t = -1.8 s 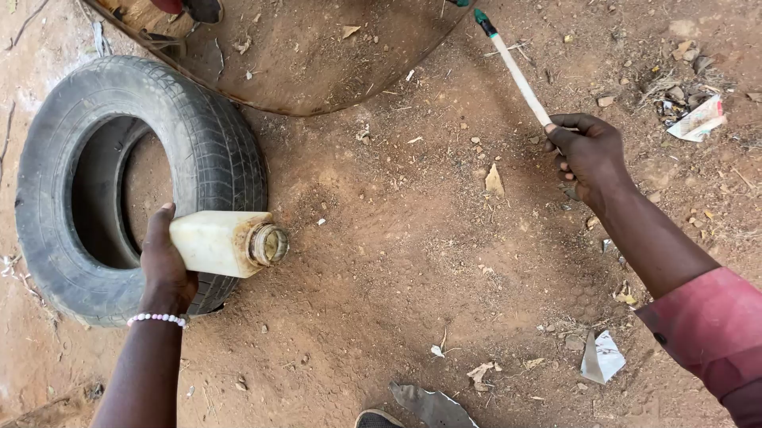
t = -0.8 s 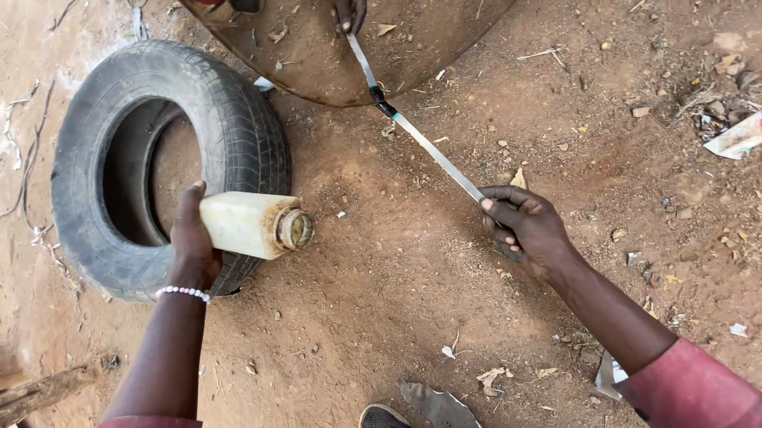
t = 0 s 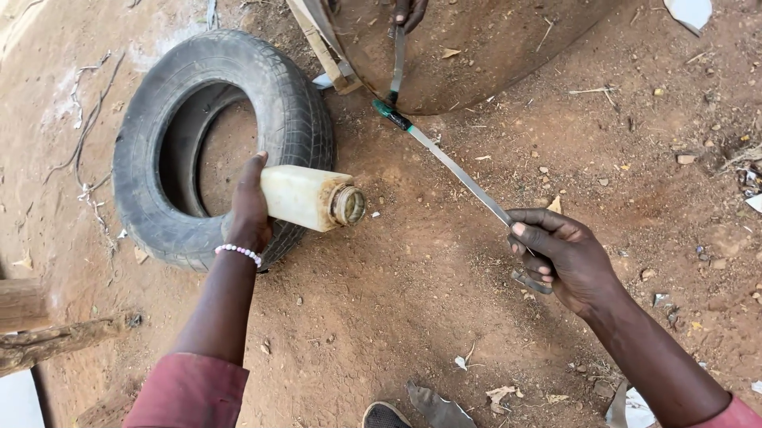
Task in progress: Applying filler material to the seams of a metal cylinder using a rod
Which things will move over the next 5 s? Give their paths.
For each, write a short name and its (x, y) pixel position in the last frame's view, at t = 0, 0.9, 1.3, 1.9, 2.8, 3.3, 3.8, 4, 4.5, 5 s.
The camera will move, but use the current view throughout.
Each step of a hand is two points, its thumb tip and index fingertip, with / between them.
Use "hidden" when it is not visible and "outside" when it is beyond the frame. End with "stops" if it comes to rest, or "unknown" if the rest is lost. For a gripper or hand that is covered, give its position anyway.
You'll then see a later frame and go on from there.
cream plastic bottle: (310, 199) (308, 190) (309, 186) (302, 192) (292, 198) (288, 198) (292, 194) (291, 196) (293, 195) (288, 200)
metal rod with green brush tip: (464, 180) (444, 154) (467, 140) (466, 91) (487, 67) (506, 16) (508, 11) (509, 6) (499, 19) (508, 39)
left hand: (270, 152)/(275, 171) (254, 149)/(271, 168) (254, 147)/(267, 163) (249, 152)/(268, 165) (240, 159)/(254, 176) (232, 160)/(248, 180) (239, 156)/(253, 173) (238, 156)/(256, 172) (239, 156)/(260, 175) (236, 162)/(249, 181)
right hand: (518, 231)/(506, 217) (508, 236)/(493, 220) (534, 234)/(524, 211) (535, 168)/(537, 146) (565, 120)/(564, 106) (587, 85)/(588, 67) (603, 78)/(605, 56) (592, 78)/(594, 56) (600, 83)/(599, 59) (599, 86)/(603, 60)

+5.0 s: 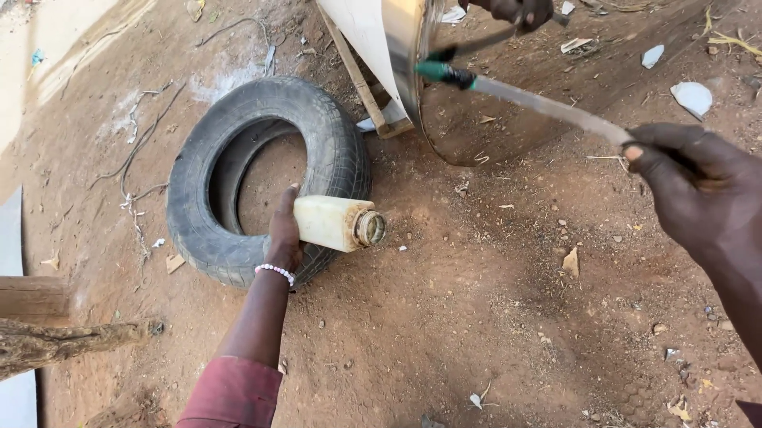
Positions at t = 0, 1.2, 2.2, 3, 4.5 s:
cream plastic bottle: (337, 224) (334, 223) (325, 212) (181, 272) outside
metal rod with green brush tip: (554, 109) (548, 160) (414, 230) (213, 249) outside
left hand: (299, 185)/(306, 203) (293, 185)/(305, 205) (276, 176)/(290, 195) (102, 245)/(138, 249) outside
right hand: (630, 153)/(634, 133) (617, 176)/(613, 161) (433, 244)/(431, 221) (242, 273)/(257, 254) outside

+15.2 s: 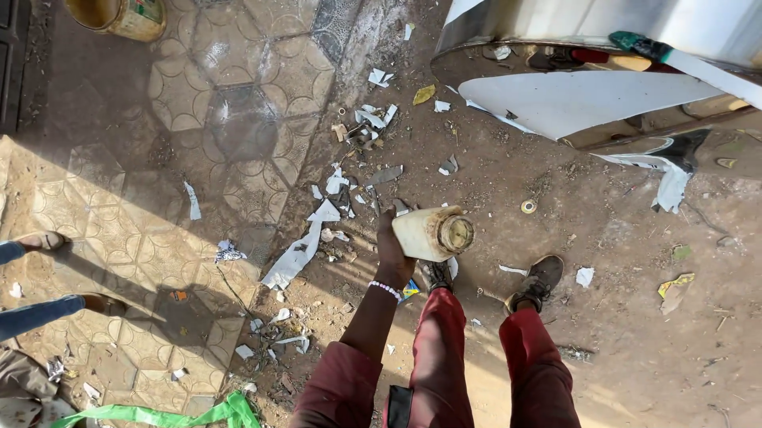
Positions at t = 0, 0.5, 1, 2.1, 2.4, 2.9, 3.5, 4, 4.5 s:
cream plastic bottle: (431, 234) (422, 235) (437, 224) (428, 226) (433, 231) (510, 224) (450, 236) (450, 224) (480, 218)
metal rod with green brush tip: hidden (616, 173) (576, 144) (619, 150) (637, 156) (631, 150) (657, 151) (669, 158) (673, 162)
left hand: (393, 204)/(418, 208) (386, 216)/(416, 214) (399, 203)/(427, 201) (393, 205)/(420, 203) (399, 203)/(430, 206) (465, 185)/(493, 190) (419, 214)/(444, 215) (420, 196)/(443, 200) (448, 180)/(483, 187)

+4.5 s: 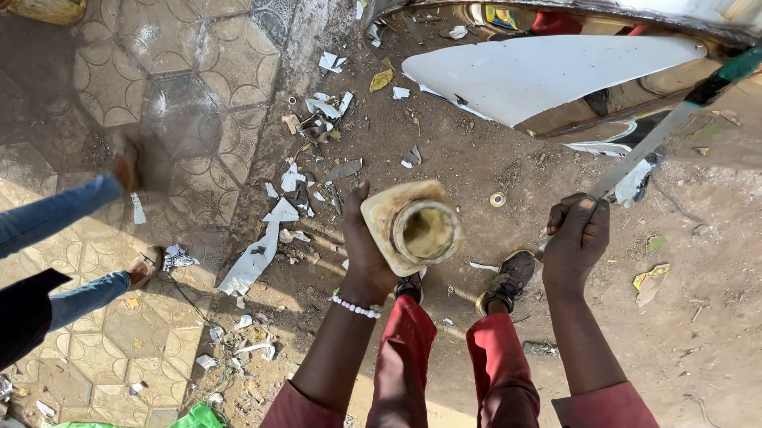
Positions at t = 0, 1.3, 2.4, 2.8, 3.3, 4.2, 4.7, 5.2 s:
cream plastic bottle: (410, 226) (443, 224) (481, 227) (462, 189) (443, 202) (448, 201) (469, 245) (468, 245)
metal rod with green brush tip: (639, 152) (660, 161) (707, 185) (596, 232) (553, 231) (648, 251) (702, 205) (714, 203)
left hand: (369, 180)/(413, 189) (410, 191)/(439, 192) (456, 194)/(478, 196) (435, 154)/(459, 159) (413, 148)/(417, 160) (419, 167)/(433, 179) (447, 207)/(466, 219) (451, 209)/(468, 219)
right hand: (589, 199)/(566, 206) (618, 207)/(592, 213) (654, 223)/(627, 228) (629, 264)/(615, 251) (576, 242)/(576, 231) (647, 309)/(624, 300) (669, 261)/(645, 252) (667, 257)/(640, 251)

